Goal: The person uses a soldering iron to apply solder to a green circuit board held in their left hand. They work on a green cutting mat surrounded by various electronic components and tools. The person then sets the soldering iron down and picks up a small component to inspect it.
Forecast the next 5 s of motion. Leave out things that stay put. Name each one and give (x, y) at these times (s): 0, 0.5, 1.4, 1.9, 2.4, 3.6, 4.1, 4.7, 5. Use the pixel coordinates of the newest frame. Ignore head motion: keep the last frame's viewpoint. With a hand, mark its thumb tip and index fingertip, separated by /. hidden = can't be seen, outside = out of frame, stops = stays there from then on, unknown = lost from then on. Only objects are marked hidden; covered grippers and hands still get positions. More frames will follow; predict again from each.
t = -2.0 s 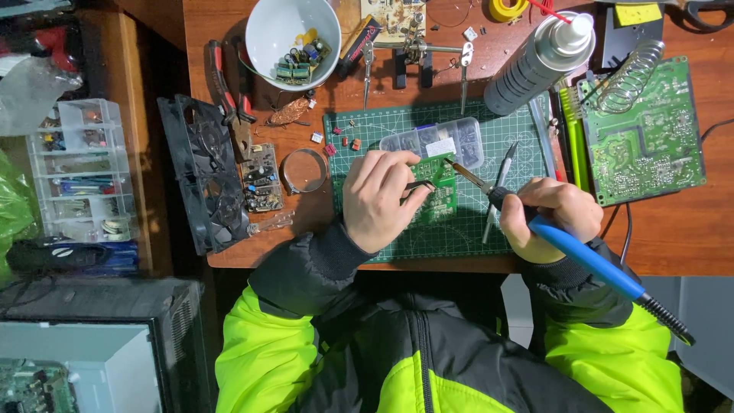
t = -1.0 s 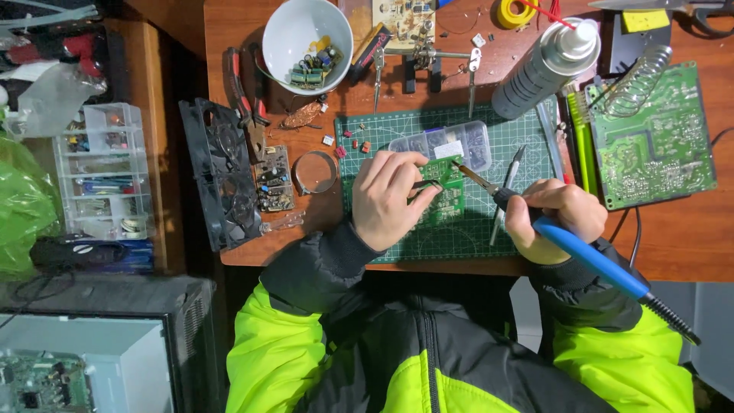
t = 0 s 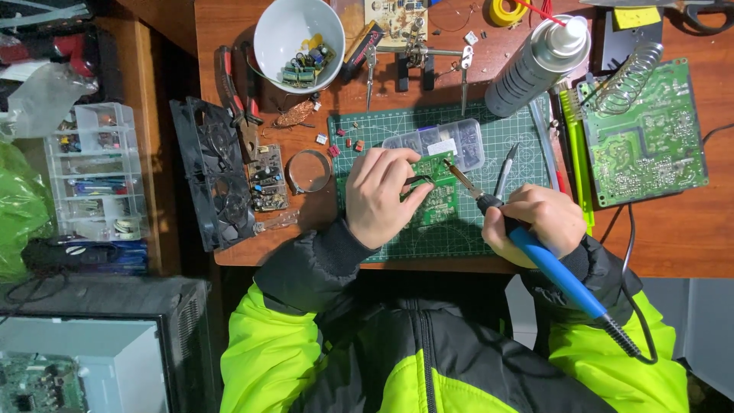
blue-handled soldering iron: (533, 250) (525, 251) (523, 252) (520, 254) (519, 254) (513, 252) (516, 252) (523, 253) (524, 253)

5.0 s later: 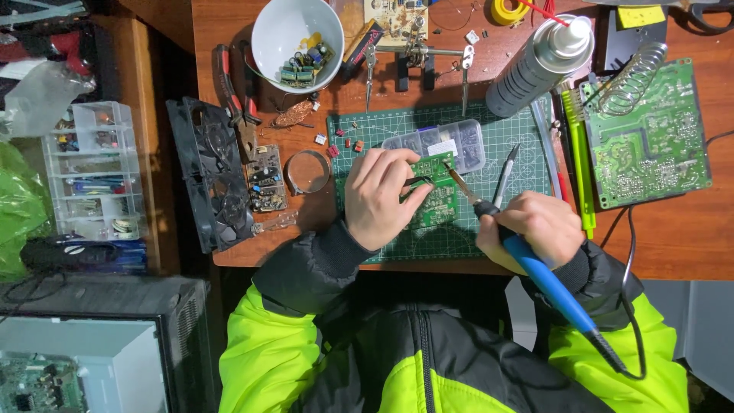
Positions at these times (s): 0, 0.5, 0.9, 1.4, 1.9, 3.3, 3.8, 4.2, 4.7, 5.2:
blue-handled soldering iron: (524, 256) (535, 254) (539, 254) (554, 252) (557, 252) (549, 251) (548, 254) (546, 255) (542, 255) (535, 257)
right hand: (492, 217)/(499, 223) (494, 216)/(504, 218) (501, 222)/(512, 230) (505, 206)/(514, 212) (504, 196)/(513, 209) (502, 206)/(510, 214) (501, 213)/(511, 217) (497, 211)/(507, 217) (497, 213)/(505, 217) (492, 214)/(501, 221)

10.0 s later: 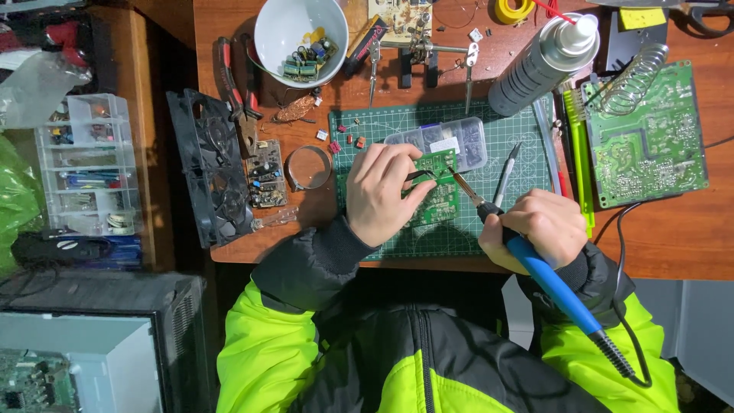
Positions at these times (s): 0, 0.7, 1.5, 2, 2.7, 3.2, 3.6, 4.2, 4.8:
blue-handled soldering iron: (530, 259) (534, 253) (524, 254) (524, 255) (535, 253) (553, 249) (563, 252) (559, 246) (563, 246)
right hand: (493, 211)/(499, 224) (493, 211)/(504, 220) (482, 213)/(491, 222) (480, 213)/(489, 222) (496, 218)/(512, 228) (507, 214)/(517, 221) (511, 202)/(527, 209) (506, 199)/(516, 205) (514, 196)/(522, 210)

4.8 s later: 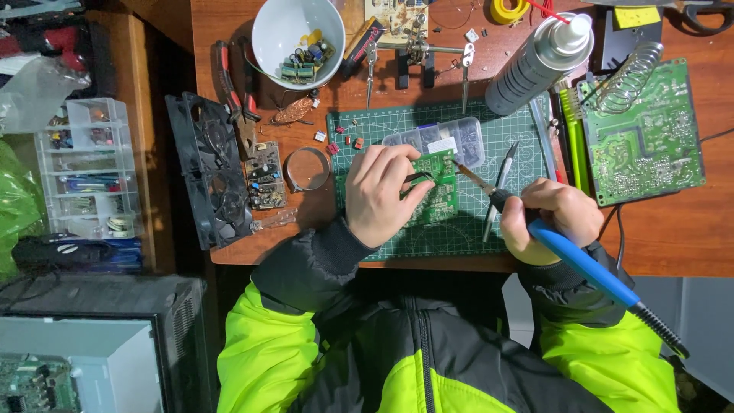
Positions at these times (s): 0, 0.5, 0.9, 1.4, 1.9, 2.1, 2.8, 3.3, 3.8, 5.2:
blue-handled soldering iron: (561, 244) (561, 244) (559, 244) (562, 245) (561, 244) (554, 247) (535, 249) (535, 251) (544, 250) (555, 236)
black curved tweezers: (413, 177) (411, 175) (412, 175) (411, 174) (410, 173) (410, 171) (409, 171) (410, 172) (410, 172) (404, 162)
right hand: (512, 196)/(520, 209) (511, 196)/(521, 209) (507, 200)/(517, 208) (510, 195)/(518, 208) (512, 201)/(520, 210) (508, 205)/(516, 210) (487, 219)/(498, 212) (486, 215)/(500, 213) (491, 216)/(502, 214) (497, 209)/(499, 200)

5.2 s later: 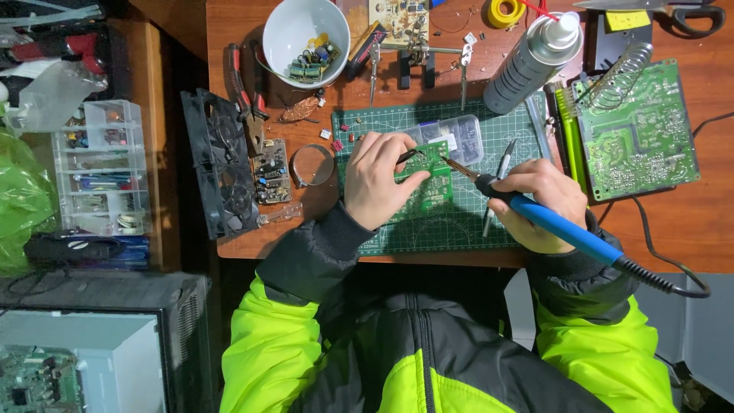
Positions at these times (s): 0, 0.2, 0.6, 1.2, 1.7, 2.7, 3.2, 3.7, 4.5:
blue-handled soldering iron: (550, 220) (551, 222) (550, 224) (551, 221) (558, 218) (567, 218) (565, 220) (574, 225) (602, 243)
small green circuit board: (416, 180) (417, 181) (418, 181) (418, 181) (418, 180) (418, 179) (420, 180) (421, 183) (433, 164)
black curved tweezers: (406, 155) (407, 155) (409, 161) (409, 161) (409, 161) (407, 157) (410, 161) (405, 162) (418, 174)
left hand: (427, 172)/(397, 174) (428, 172)/(399, 175) (429, 172)/(399, 177) (429, 173)/(399, 179) (429, 173)/(399, 178) (427, 173)/(398, 176) (430, 171)/(402, 176) (427, 170)/(399, 170) (419, 192)/(409, 183)
right hand: (494, 195)/(496, 188) (494, 197)/(494, 188) (492, 198)/(493, 189) (494, 197)/(493, 186) (497, 192)/(499, 183) (504, 187)/(508, 180) (503, 183)/(509, 181) (513, 191)/(520, 183) (579, 220)/(583, 209)

